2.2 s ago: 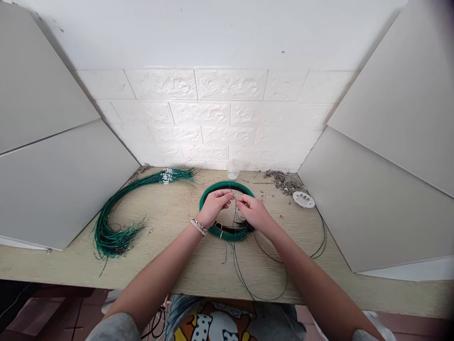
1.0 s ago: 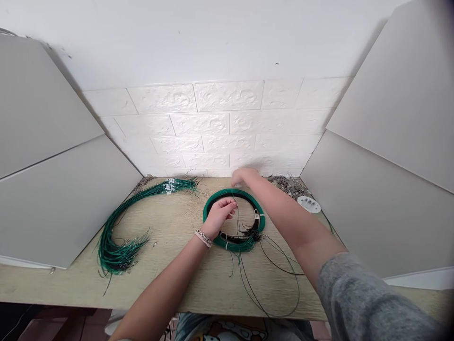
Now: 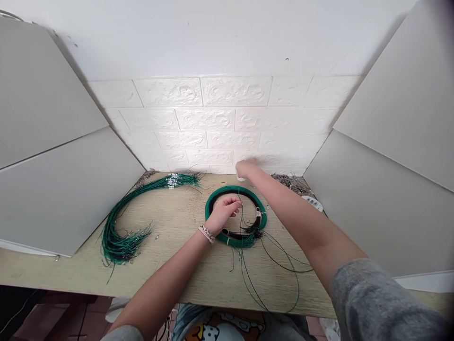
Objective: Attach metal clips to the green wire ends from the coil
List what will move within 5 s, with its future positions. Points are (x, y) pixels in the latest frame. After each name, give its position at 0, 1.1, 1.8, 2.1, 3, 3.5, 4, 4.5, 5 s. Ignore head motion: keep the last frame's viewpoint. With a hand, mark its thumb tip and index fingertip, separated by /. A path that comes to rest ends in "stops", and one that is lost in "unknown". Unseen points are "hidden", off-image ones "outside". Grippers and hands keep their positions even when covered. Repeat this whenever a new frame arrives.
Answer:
left hand: (245, 202)/(241, 206) (245, 204)/(242, 206) (251, 207)/(248, 212) (253, 210)/(250, 215) (251, 207)/(248, 210) (248, 205)/(248, 208) (250, 209)/(248, 210) (248, 206)/(247, 208) (245, 202)/(245, 208)
right hand: (240, 178)/(237, 173) (237, 165)/(236, 170) (254, 194)/(251, 196) (255, 195)/(253, 197) (257, 196)/(255, 197) (254, 198)/(251, 201) (256, 197)/(252, 199) (252, 200)/(249, 199) (250, 201)/(250, 198)

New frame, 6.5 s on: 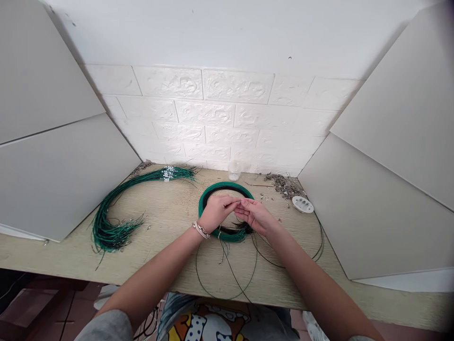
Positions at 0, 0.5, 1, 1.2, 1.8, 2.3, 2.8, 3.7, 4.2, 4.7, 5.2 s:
single thin green wire strand: (228, 260) (229, 259) (228, 259) (228, 259) (228, 260) (228, 260) (228, 260) (229, 260) (231, 259) (233, 259) (246, 259)
left hand: (238, 203)/(244, 201) (238, 199)/(241, 201) (239, 200)/(233, 212) (239, 201)/(233, 212) (238, 202)/(231, 211) (237, 204)/(232, 213) (237, 203)/(237, 213) (239, 198)/(236, 204) (237, 196)/(236, 201) (238, 197)/(238, 200) (240, 208)/(244, 203)

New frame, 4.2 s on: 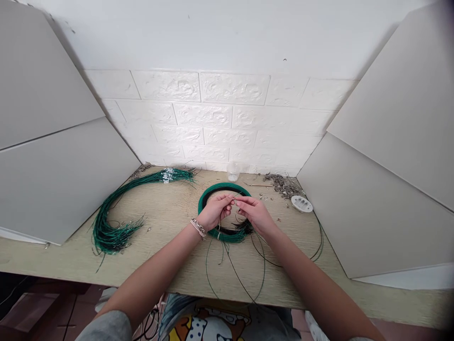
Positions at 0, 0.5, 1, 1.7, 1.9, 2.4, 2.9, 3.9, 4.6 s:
single thin green wire strand: (231, 260) (232, 260) (246, 260) (249, 259) (249, 260) (241, 260) (235, 259) (243, 259) (254, 256)
left hand: (236, 197)/(235, 201) (236, 197)/(237, 201) (239, 209)/(243, 204) (240, 203)/(237, 204) (239, 201)/(237, 201) (238, 202)/(237, 203) (238, 206)/(240, 186) (239, 205)/(244, 200) (241, 207)/(242, 210)
right hand: (237, 203)/(235, 199) (243, 198)/(243, 198) (239, 200)/(240, 203) (237, 202)/(238, 205) (240, 201)/(240, 202) (242, 204)/(236, 202) (241, 204)/(236, 205) (241, 201)/(244, 200) (241, 202)/(238, 199)

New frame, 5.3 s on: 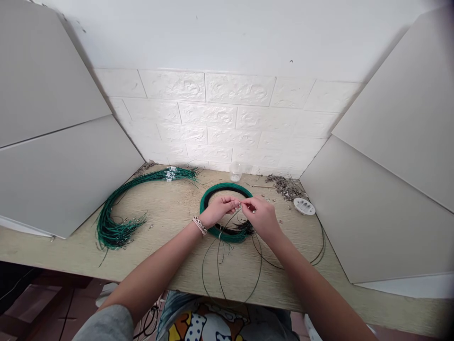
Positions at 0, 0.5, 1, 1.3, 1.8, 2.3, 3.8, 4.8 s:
single thin green wire strand: (218, 256) (217, 256) (217, 256) (215, 256) (214, 257) (216, 257) (217, 257) (231, 253)
left hand: (242, 202)/(242, 207) (243, 203)/(240, 211) (243, 205)/(241, 211) (242, 204)/(240, 211) (240, 205)/(240, 211) (239, 202)/(237, 206) (237, 198)/(234, 205) (249, 166)/(239, 168)
right hand: (245, 205)/(240, 206) (245, 205)/(239, 208) (245, 207)/(240, 211) (244, 206)/(240, 211) (242, 208)/(234, 199) (242, 205)/(241, 201) (236, 208)/(237, 211) (241, 199)/(243, 201)

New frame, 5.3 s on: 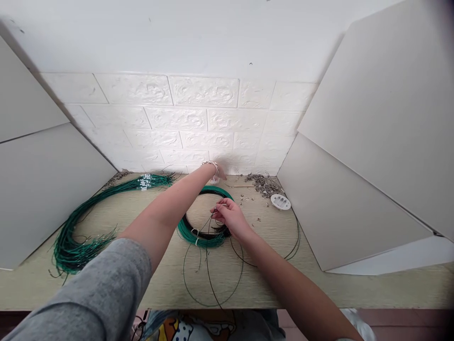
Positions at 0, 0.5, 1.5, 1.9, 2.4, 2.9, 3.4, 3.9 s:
single thin green wire strand: (207, 260) (207, 261) (207, 261) (208, 261) (232, 259) (232, 259) (228, 264) (231, 263)
left hand: (230, 181)/(221, 179) (224, 181)/(217, 178) (214, 176)/(216, 171) (216, 172)/(217, 167) (195, 174)/(197, 173) (202, 191)/(204, 188) (209, 197)/(209, 197) (212, 200)/(210, 200)
right hand: (215, 204)/(218, 205) (214, 207)/(217, 208) (214, 207)/(217, 208) (214, 207)/(217, 208) (223, 189)/(225, 187) (215, 193)/(214, 193) (218, 195)/(218, 197) (209, 200)/(212, 202)

